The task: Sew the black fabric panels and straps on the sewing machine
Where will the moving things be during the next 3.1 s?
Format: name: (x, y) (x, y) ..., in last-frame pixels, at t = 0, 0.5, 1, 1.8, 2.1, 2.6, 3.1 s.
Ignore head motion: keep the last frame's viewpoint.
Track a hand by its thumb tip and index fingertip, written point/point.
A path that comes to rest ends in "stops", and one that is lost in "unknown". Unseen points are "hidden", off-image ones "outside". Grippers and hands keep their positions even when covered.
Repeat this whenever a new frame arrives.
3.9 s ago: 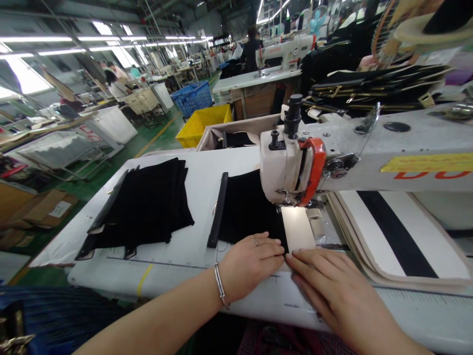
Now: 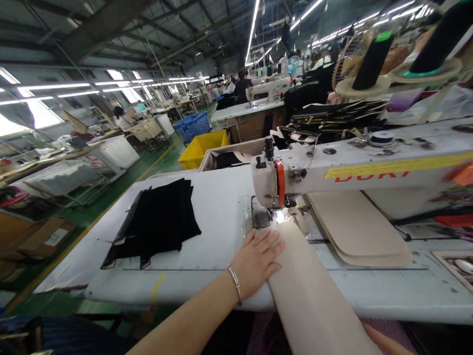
beige rounded panel: (310, 296) (291, 285) (285, 277) (289, 278) (293, 281) (299, 282) (298, 278)
black fabric panel with zipper: (157, 215) (157, 215) (157, 215) (164, 212) (234, 284) (249, 288) (254, 283)
left hand: (280, 264)/(286, 247) (268, 234)/(279, 226) (206, 228)/(207, 210) (184, 233)/(191, 222) (234, 225)/(229, 218) (264, 225)/(265, 222) (265, 218)/(264, 218)

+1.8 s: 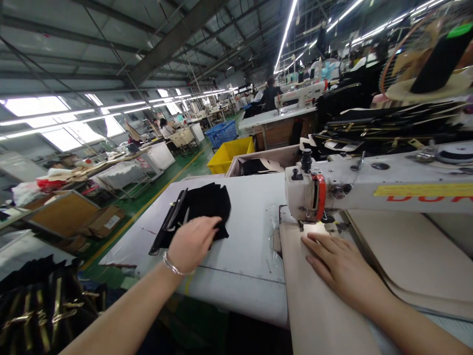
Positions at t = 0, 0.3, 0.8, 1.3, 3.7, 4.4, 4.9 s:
beige rounded panel: (325, 301) (329, 306) (337, 315) (338, 315) (325, 269) (320, 240) (316, 233)
black fabric panel with zipper: (201, 212) (259, 293) (276, 300) (281, 296) (277, 255) (274, 224) (271, 207)
left hand: (217, 234)/(223, 224) (261, 233)/(255, 225) (293, 238)/(294, 235) (294, 230)/(293, 230) (314, 316)/(320, 297) (304, 272)/(311, 273) (298, 247)/(305, 246)
right hand: (311, 261)/(303, 241) (313, 258)/(303, 240) (314, 257)/(307, 237) (309, 259)/(305, 235) (341, 329)/(321, 310) (323, 292)/(313, 269) (314, 269)/(308, 248)

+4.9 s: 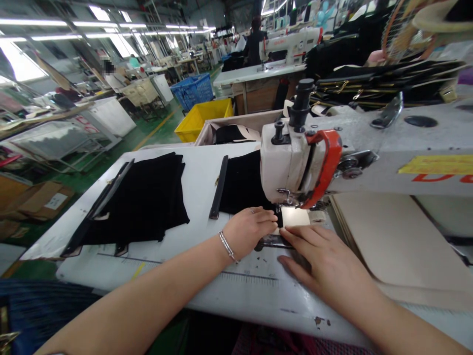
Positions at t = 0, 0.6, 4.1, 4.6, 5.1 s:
black fabric panel with zipper: (242, 185) (241, 172) hidden hidden hidden
beige rounded panel: (395, 242) (395, 242) (291, 292) (288, 282) (294, 290)
black fabric panel with zipper: (135, 199) (135, 199) (135, 199) (129, 197) (182, 222)
left hand: (270, 231)/(278, 229) (271, 212)/(278, 210) (279, 239)/(288, 225) (188, 215)/(196, 197) (203, 233)/(208, 220)
right hand: (287, 257)/(282, 233) (281, 240)/(281, 216) (329, 322)/(323, 280) (291, 264)/(287, 240) (285, 248)/(279, 225)

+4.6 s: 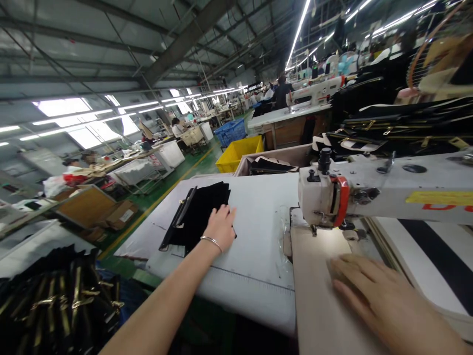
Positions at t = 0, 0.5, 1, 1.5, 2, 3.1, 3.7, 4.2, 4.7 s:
beige rounded panel: (333, 301) (340, 310) (350, 323) (359, 332) (362, 337) (353, 306) (348, 310) (340, 268) (336, 247)
black fabric panel with zipper: (200, 212) (238, 233) (273, 302) (292, 302) (296, 305) (293, 296) (294, 286) (289, 248) (287, 226)
left hand: (237, 230)/(243, 216) (256, 242)/(257, 234) (294, 239)/(290, 237) (307, 236)/(307, 236) (307, 234)/(308, 236) outside (321, 293)/(333, 274) (326, 326)/(338, 317) (321, 285)/(326, 285)
right hand: (334, 285)/(328, 261) (326, 269)/(318, 247) (329, 266)/(318, 245) (325, 268)/(318, 242) (324, 268)/(319, 242) outside unknown

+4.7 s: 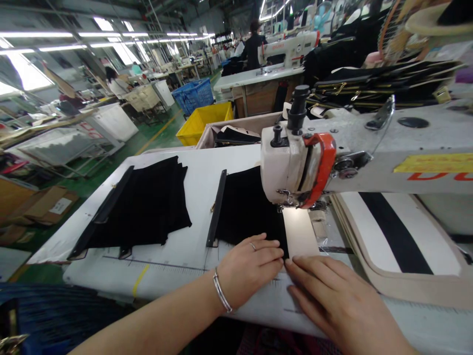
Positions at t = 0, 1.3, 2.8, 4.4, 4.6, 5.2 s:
beige rounded panel: (298, 227) (293, 211) hidden hidden hidden hidden
black fabric panel with zipper: (247, 209) (242, 176) hidden hidden hidden hidden
beige rounded panel: (394, 233) (394, 233) (395, 229) (301, 316) (297, 304) (297, 302)
left hand: (280, 271)/(286, 267) (271, 212)/(278, 213) (254, 210)/(264, 200) (285, 257)/(291, 238) (281, 247)/(290, 230) (245, 231)/(259, 216)
right hand: (297, 288)/(287, 266) (286, 240)/(282, 216) (372, 263)/(367, 229) unknown

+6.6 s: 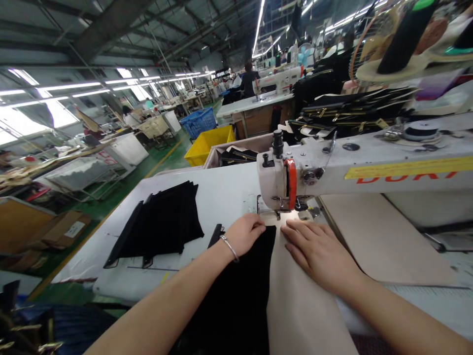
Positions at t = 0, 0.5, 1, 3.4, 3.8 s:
beige rounded panel: (303, 296) (300, 291) (312, 297) (300, 259) (295, 235)
black fabric panel with zipper: (233, 296) (231, 273) (257, 285) (254, 248) (251, 226)
left hand: (265, 225)/(265, 230) (247, 204)/(243, 203) (271, 220)/(273, 221) (290, 296)/(298, 279) (281, 281)/(290, 277)

